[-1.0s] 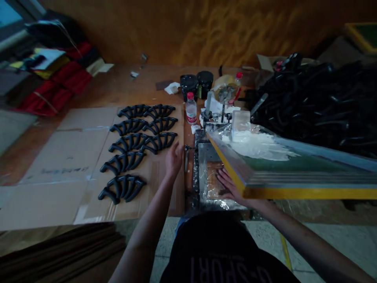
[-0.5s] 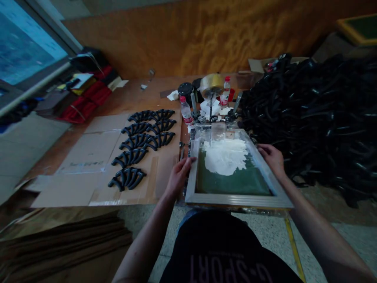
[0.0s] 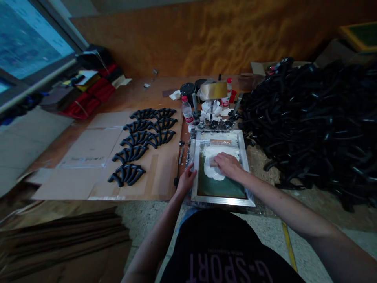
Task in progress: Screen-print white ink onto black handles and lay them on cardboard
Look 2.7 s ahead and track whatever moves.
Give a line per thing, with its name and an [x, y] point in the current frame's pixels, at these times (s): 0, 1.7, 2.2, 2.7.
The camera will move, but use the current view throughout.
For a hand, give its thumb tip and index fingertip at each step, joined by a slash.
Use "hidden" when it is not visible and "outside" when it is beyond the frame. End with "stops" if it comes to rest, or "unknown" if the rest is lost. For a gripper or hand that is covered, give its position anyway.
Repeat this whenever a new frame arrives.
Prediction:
aluminium screen-printing frame with green mesh: [220, 167] [237, 136] [237, 136] [225, 166]
small ink-covered squeegee: [213, 162] [217, 117] stops
black plastic handle: hidden [177, 162] [167, 177] [167, 177]
left hand: [196, 171]/[193, 165] [182, 167]/[182, 173] unknown
right hand: [219, 165]/[216, 165] [253, 167]/[248, 166] [229, 164]/[227, 162] [249, 151]/[249, 152]

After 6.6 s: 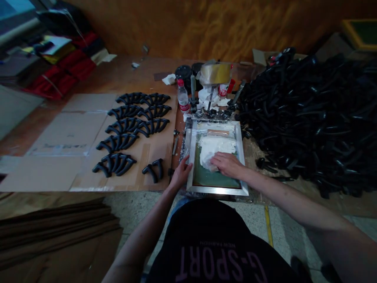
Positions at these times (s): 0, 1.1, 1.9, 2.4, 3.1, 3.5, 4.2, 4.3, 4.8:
aluminium screen-printing frame with green mesh: [217, 157] [241, 124] [243, 124] [243, 124] [217, 158] [217, 157] [219, 157] [223, 157] [242, 126]
small ink-covered squeegee: [211, 162] [218, 104] [218, 104] [218, 104] [215, 133] [212, 162] [215, 130] [219, 105] [219, 105]
black plastic handle: hidden [212, 157] [138, 179] [141, 176] [147, 172] stops
black plastic handle: hidden hidden [252, 154] [213, 157] hidden hidden hidden hidden [214, 157]
left hand: [192, 164]/[189, 157] [176, 118]/[188, 117] [146, 174]/[149, 180] [164, 138]/[168, 141] [191, 164]/[188, 155] [191, 165]/[188, 157] [190, 159]/[188, 152] [187, 151]/[190, 149] [200, 145]/[205, 147]
right hand: [218, 163]/[214, 164] [231, 144]/[232, 146] [255, 151]/[253, 152] [220, 157]/[214, 155] [226, 135]/[228, 123] [220, 164]/[216, 165] [216, 131]/[214, 119] [233, 118]/[233, 112] [217, 158]/[218, 159]

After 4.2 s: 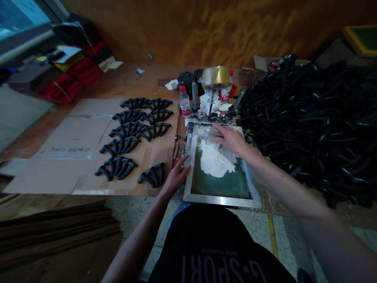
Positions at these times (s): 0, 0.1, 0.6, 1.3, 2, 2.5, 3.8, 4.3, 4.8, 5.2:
aluminium screen-printing frame with green mesh: [219, 164] [223, 164] [242, 134] [242, 134] [225, 155] [218, 162] [242, 126] [210, 117] stops
small ink-covered squeegee: [216, 135] [220, 111] [220, 111] [220, 111] [220, 111] [213, 145] [219, 109] stops
black plastic handle: [161, 171] [161, 171] [161, 171] [161, 171] [161, 171] [161, 171] [161, 171] [161, 171] [158, 169] [161, 163]
black plastic handle: hidden hidden [215, 162] [175, 173] [141, 182] [141, 182] [141, 182] [141, 182] [141, 182] [142, 175]
black plastic handle: hidden hidden hidden [260, 165] [213, 163] hidden [213, 163] [183, 171] [139, 191] [144, 182]
left hand: [191, 165]/[189, 157] [187, 157]/[191, 155] [200, 151]/[205, 152] unknown
right hand: [216, 137]/[214, 125] [234, 124]/[234, 118] [218, 164]/[219, 164] [265, 169]/[258, 160] [225, 164]/[219, 159] [214, 149]/[214, 145] [226, 159]/[230, 158] [191, 175]/[194, 175] [162, 176]/[162, 173] [162, 173]/[163, 169]

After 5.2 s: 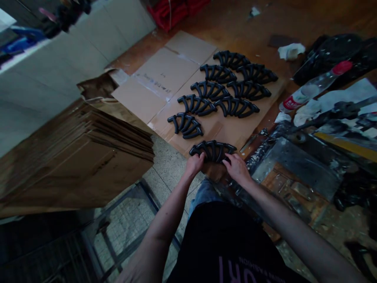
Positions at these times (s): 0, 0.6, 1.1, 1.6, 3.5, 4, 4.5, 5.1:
black plastic handle: [229, 150] [229, 150] [233, 149] [244, 133] hidden hidden [265, 147] [265, 147]
black plastic handle: [220, 150] [221, 149] [225, 146] [237, 129] hidden hidden [255, 142] [255, 142]
black plastic handle: [213, 150] [214, 146] [218, 143] [230, 126] hidden hidden [245, 137] [245, 137]
black plastic handle: [206, 149] [205, 146] [209, 142] [222, 124] hidden hidden [234, 131] [234, 131]
black plastic handle: [197, 151] [197, 150] [200, 146] [213, 125] hidden hidden [220, 126] [220, 126]
left hand: [203, 153]/[201, 161] [223, 165]/[219, 151] [226, 162]/[223, 150] [233, 146]/[233, 134] [238, 171]/[234, 156] [241, 178]/[231, 164] [257, 170]/[248, 157] [317, 162]/[310, 148]
right hand: [224, 160]/[224, 155] [226, 160]/[225, 154] [229, 159]/[228, 152] [236, 145]/[238, 138] unknown

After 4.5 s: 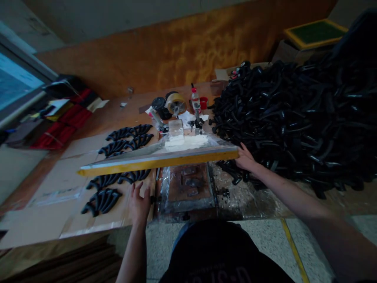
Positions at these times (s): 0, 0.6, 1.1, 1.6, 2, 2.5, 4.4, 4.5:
aluminium screen-printing frame with green mesh: [174, 152] [174, 152] [176, 169] [190, 178] [191, 178] [187, 179] [171, 169] [192, 177]
small ink-covered squeegee: [176, 130] [176, 130] [176, 130] [178, 158] [176, 187] [168, 166] [159, 145] [159, 145]
black plastic handle: hidden [188, 177] hidden hidden hidden hidden hidden [139, 201]
left hand: [147, 187]/[143, 183] [137, 166]/[138, 161] [118, 171]/[144, 168] [167, 193]/[166, 182] [167, 192]/[167, 183] [162, 192]/[162, 182] [119, 168]/[143, 166] [149, 187]/[158, 180]
right hand: [232, 155]/[230, 151] [194, 182]/[188, 180] [192, 182]/[191, 179] [185, 159]/[184, 152] [193, 185]/[189, 187] [179, 168]/[175, 161] [194, 180]/[188, 176] [213, 164]/[209, 159]

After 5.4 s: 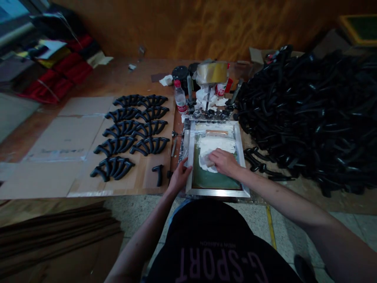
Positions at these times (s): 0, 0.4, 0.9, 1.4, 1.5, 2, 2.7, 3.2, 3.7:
aluminium screen-printing frame with green mesh: [216, 157] [221, 158] [244, 124] [244, 124] [244, 124] [244, 124] [216, 158] stops
small ink-covered squeegee: [208, 160] [213, 127] [214, 103] [214, 103] [214, 103] [214, 103] [211, 134] [210, 151] [208, 164]
black plastic handle: hidden hidden [211, 159] [145, 171] [145, 177] [152, 176] stops
black plastic handle: hidden hidden hidden [251, 155] [246, 159] [211, 163] hidden hidden hidden
left hand: [191, 167]/[188, 159] [184, 158]/[187, 154] [189, 140]/[196, 139] [154, 175]/[151, 179] [154, 178]/[149, 180] [171, 137]/[177, 131] [190, 168]/[187, 159] stops
right hand: [217, 163]/[212, 164] [219, 127]/[219, 117] [218, 160]/[221, 159] [245, 160]/[241, 157] [251, 162]/[247, 157] [217, 161]/[213, 158] [222, 139]/[222, 126] [214, 155]/[213, 154] [217, 166]/[211, 165]

